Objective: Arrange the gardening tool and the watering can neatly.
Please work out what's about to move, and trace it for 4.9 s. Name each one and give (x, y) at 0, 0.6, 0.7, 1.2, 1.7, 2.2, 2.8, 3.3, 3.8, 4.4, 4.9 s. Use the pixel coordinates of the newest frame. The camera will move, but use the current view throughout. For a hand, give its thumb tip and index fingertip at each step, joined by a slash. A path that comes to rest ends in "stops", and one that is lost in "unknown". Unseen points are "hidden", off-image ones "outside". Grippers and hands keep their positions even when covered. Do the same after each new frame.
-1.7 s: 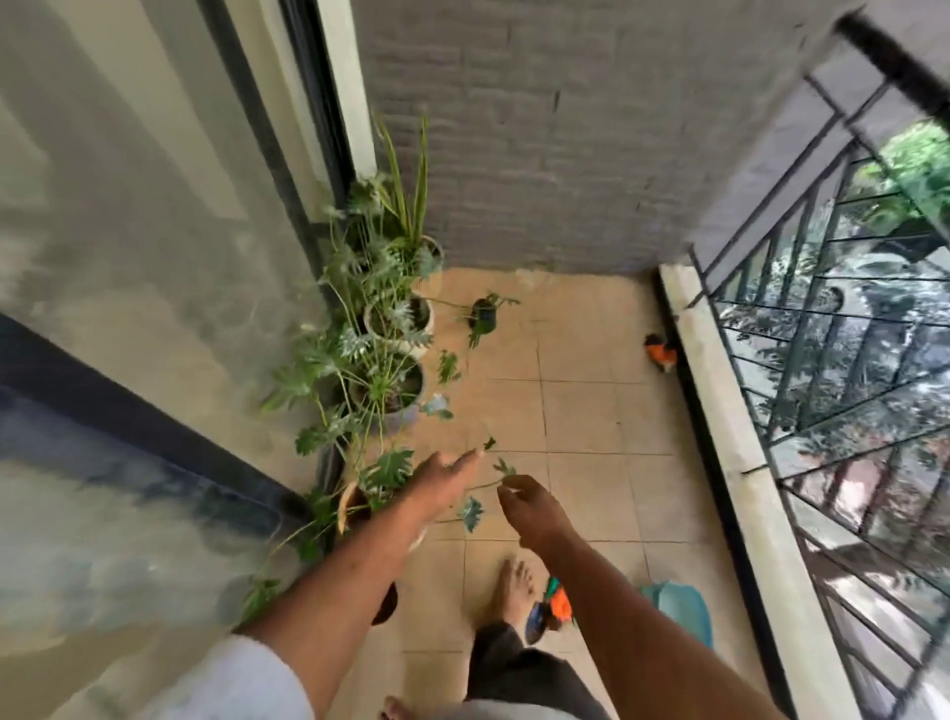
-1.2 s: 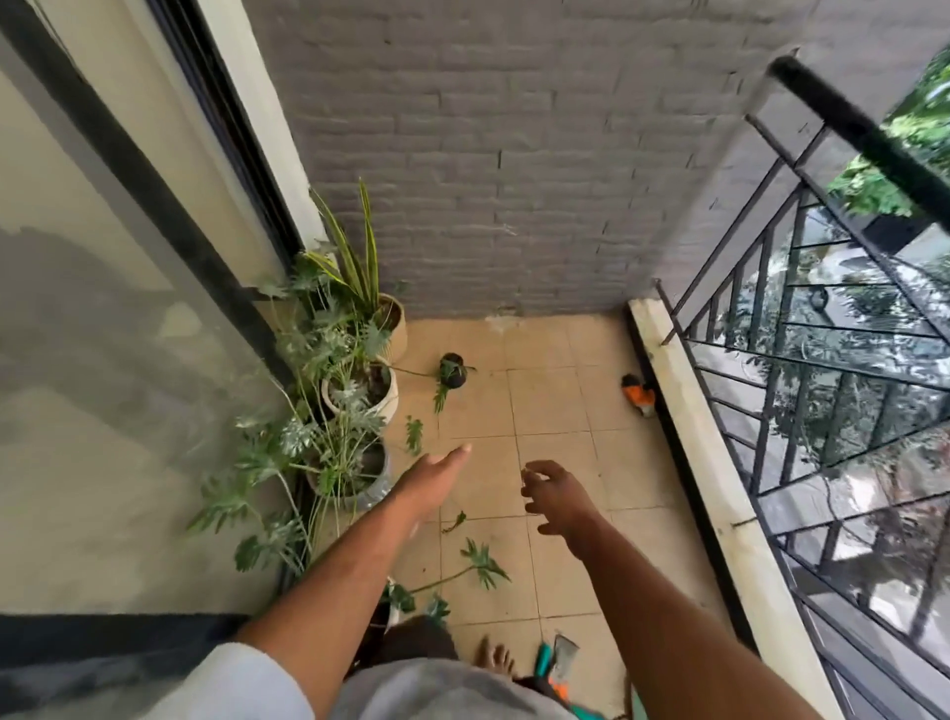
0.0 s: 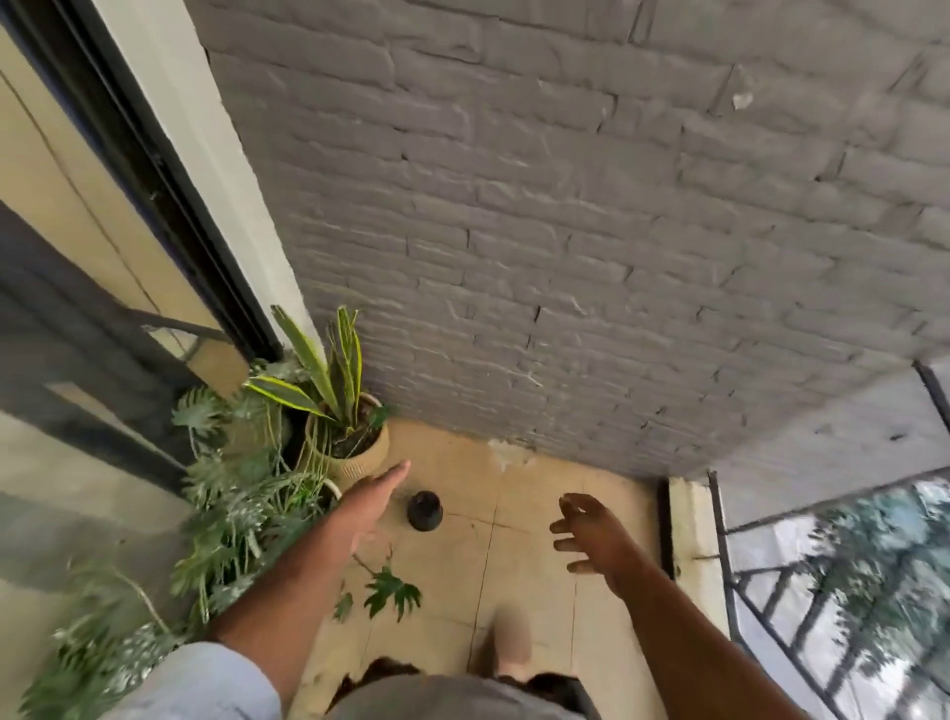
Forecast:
small black plastic pot: (425, 511) (425, 511) (425, 511) (425, 511) (427, 508) (402, 460) (360, 429) (317, 682) outside outside outside
left hand: (410, 462)/(399, 476) (384, 427)/(381, 455) (383, 431)/(382, 461) (405, 494)/(419, 521) (410, 503)/(417, 510) (382, 464)/(380, 472) (345, 439)/(348, 458) outside outside outside outside
right hand: (558, 505)/(558, 504) (496, 417)/(492, 419) (482, 413)/(480, 418) (430, 464)/(433, 468) (420, 491)/(432, 493) (422, 445)/(411, 437) (374, 395)/(370, 391) (317, 606)/(312, 623) outside outside outside

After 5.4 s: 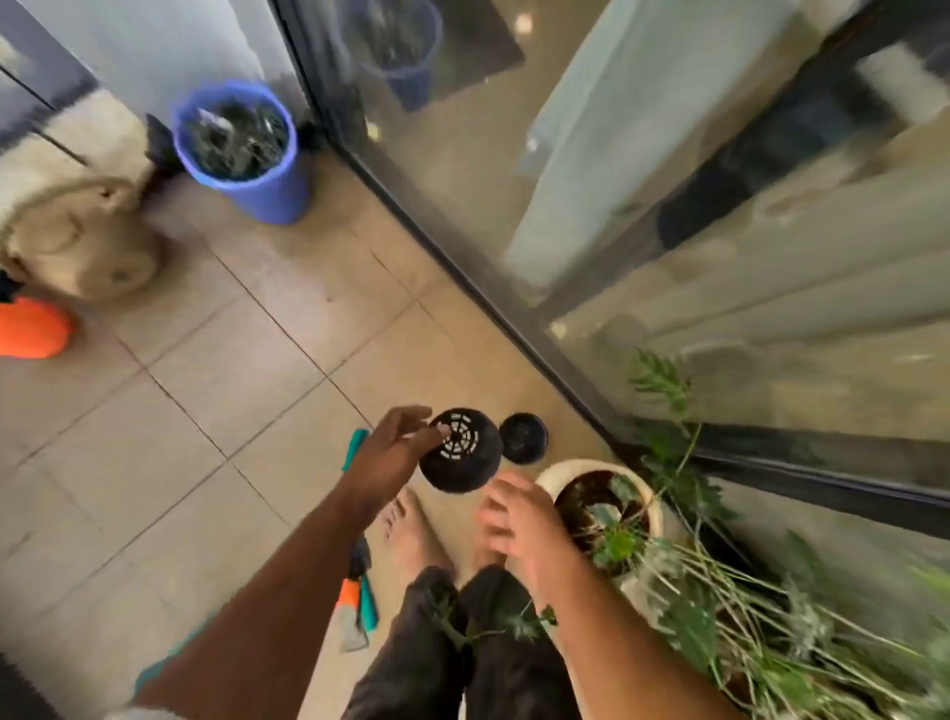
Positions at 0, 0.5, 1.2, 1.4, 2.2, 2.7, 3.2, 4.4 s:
small black plastic pot: (459, 450) (469, 399) (483, 407) (482, 407) (482, 407) (482, 407) hidden hidden
teal plastic basket: (160, 668) (160, 668) (160, 668) (160, 668) (160, 668) (160, 668) (160, 668) (198, 704)
left hand: (445, 430)/(435, 414) (461, 385)/(462, 373) (484, 403)/(477, 370) (486, 397)/(460, 370) (197, 675)/(155, 618) outside outside outside
right hand: (487, 482)/(486, 478) (481, 417)/(478, 415) (499, 402)/(493, 413) (509, 401)/(509, 402) (263, 635)/(290, 530) outside outside (160, 696)/(160, 679)

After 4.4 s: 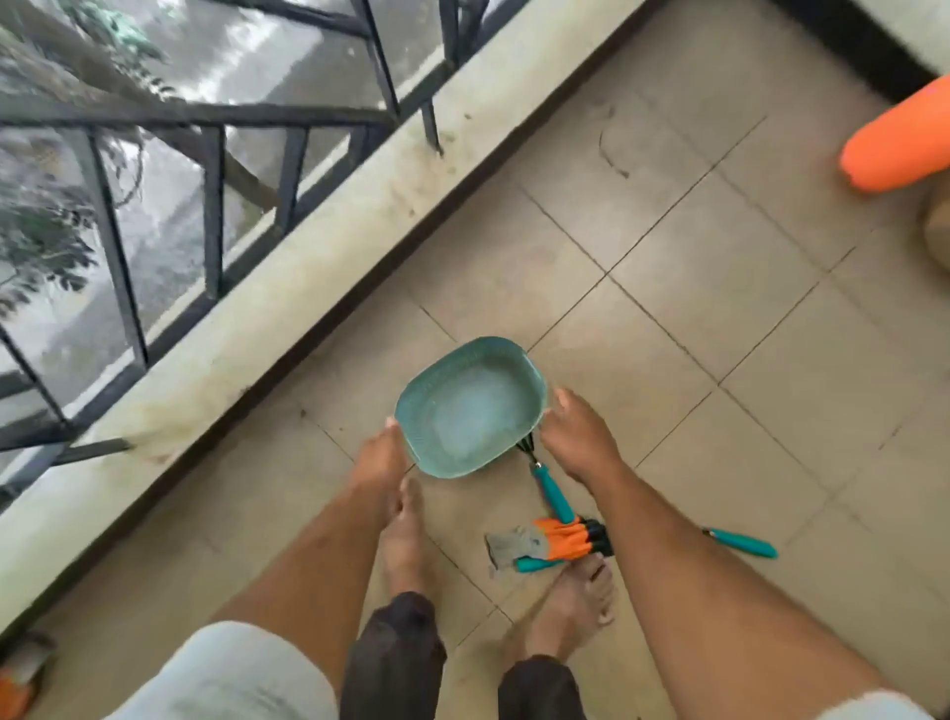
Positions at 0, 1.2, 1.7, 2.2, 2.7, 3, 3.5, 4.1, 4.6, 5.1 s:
teal plastic basket: (471, 407) hidden hidden hidden hidden hidden hidden outside outside outside

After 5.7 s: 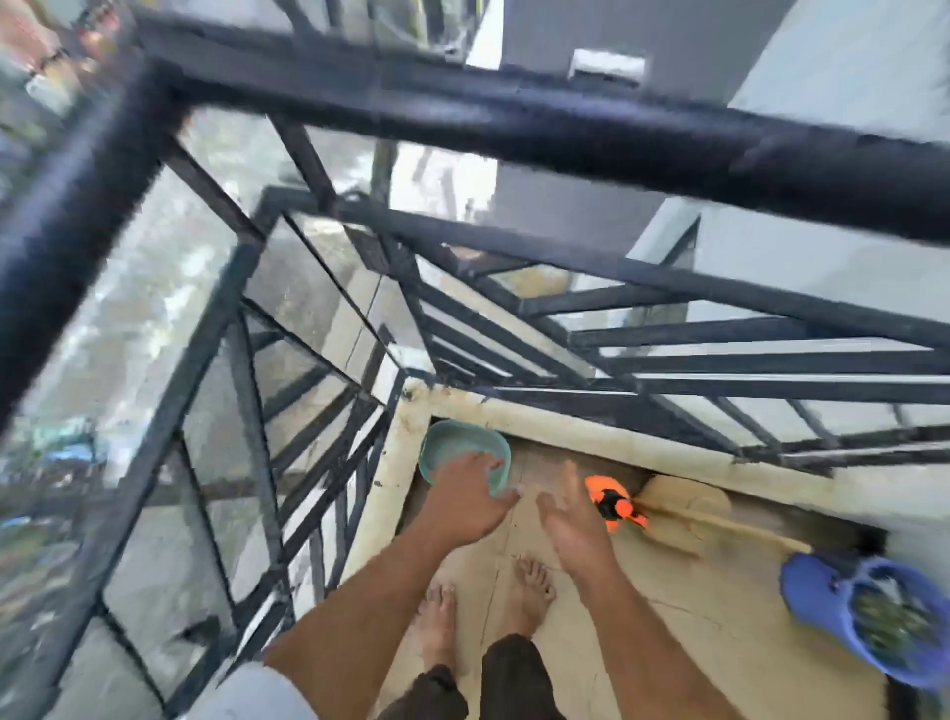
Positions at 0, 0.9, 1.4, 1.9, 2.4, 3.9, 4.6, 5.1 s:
left hand: (521, 485)/(494, 464) outside outside outside outside outside unknown
right hand: (534, 491)/(565, 461) outside outside outside outside outside unknown

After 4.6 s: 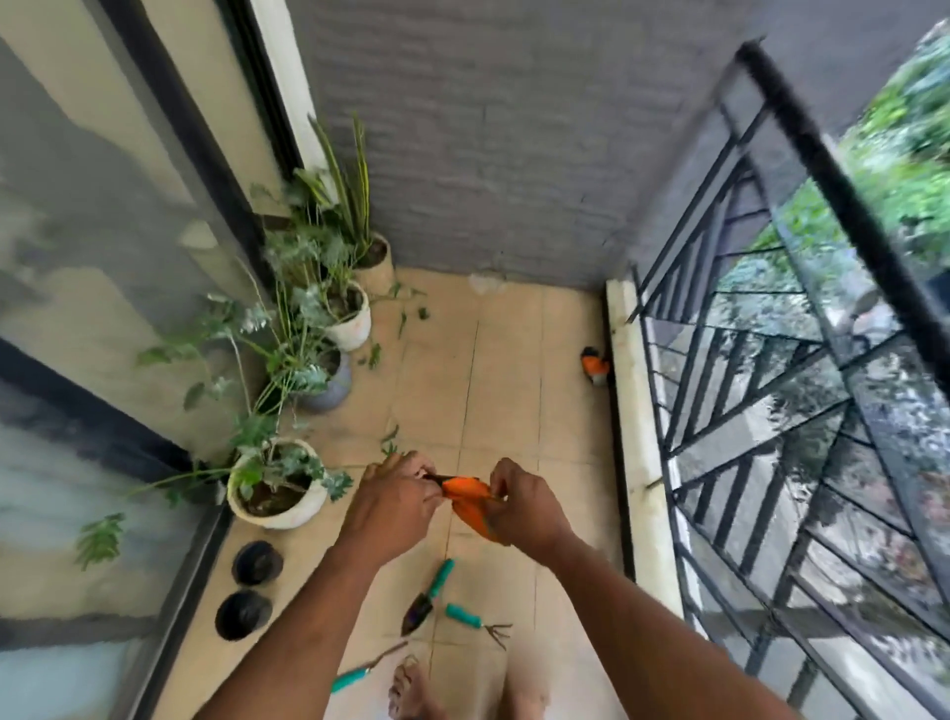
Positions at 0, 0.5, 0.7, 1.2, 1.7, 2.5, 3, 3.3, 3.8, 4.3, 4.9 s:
orange and black gardening glove: (469, 500) (504, 408) (529, 387) (588, 339) (573, 279) (573, 252) (571, 301) (555, 319) (563, 268) (573, 208) (565, 170)
orange and black gardening glove: (594, 365) (594, 365) (594, 365) (594, 365) (594, 365) (594, 365) (594, 365) (594, 365) (581, 357) (589, 213) (573, 135)
left hand: (441, 494)/(438, 495) (506, 399)/(524, 420) (538, 370)/(548, 391) (593, 319)/(606, 329) (584, 262)/(591, 273) (579, 239)/(570, 244) (571, 296)/(568, 294) (549, 300)/(534, 304) unknown
right hand: (478, 501)/(499, 495) (516, 448)/(513, 391) (533, 402)/(548, 379) (606, 337)/(596, 325) (591, 285)/(575, 277) (637, 234)/(624, 235) (615, 300)/(609, 305) (590, 344)/(586, 351) (584, 353)/(580, 355) (596, 200)/(600, 201) (592, 118)/(581, 110)

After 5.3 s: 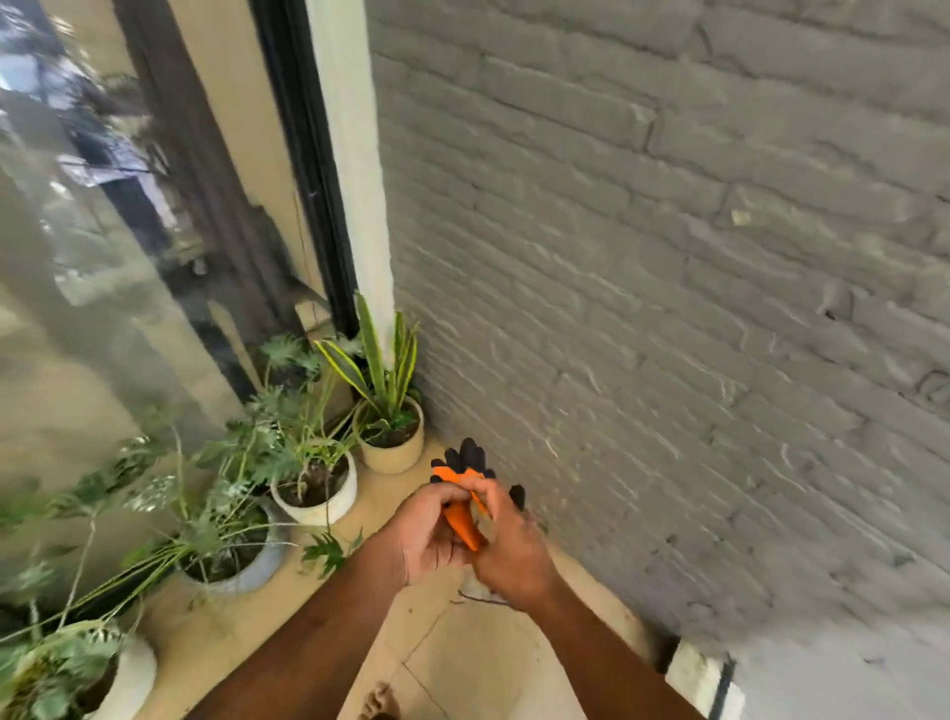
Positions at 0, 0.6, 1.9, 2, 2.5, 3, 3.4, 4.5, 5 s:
orange and black gardening glove: (460, 512) (307, 405) outside outside outside hidden hidden hidden hidden
orange and black gardening glove: (477, 490) (328, 399) outside outside outside hidden hidden hidden hidden
left hand: (467, 501)/(482, 504) (299, 407)/(322, 399) outside outside outside unknown
right hand: (466, 542)/(459, 481) (358, 396)/(366, 403) outside outside outside unknown

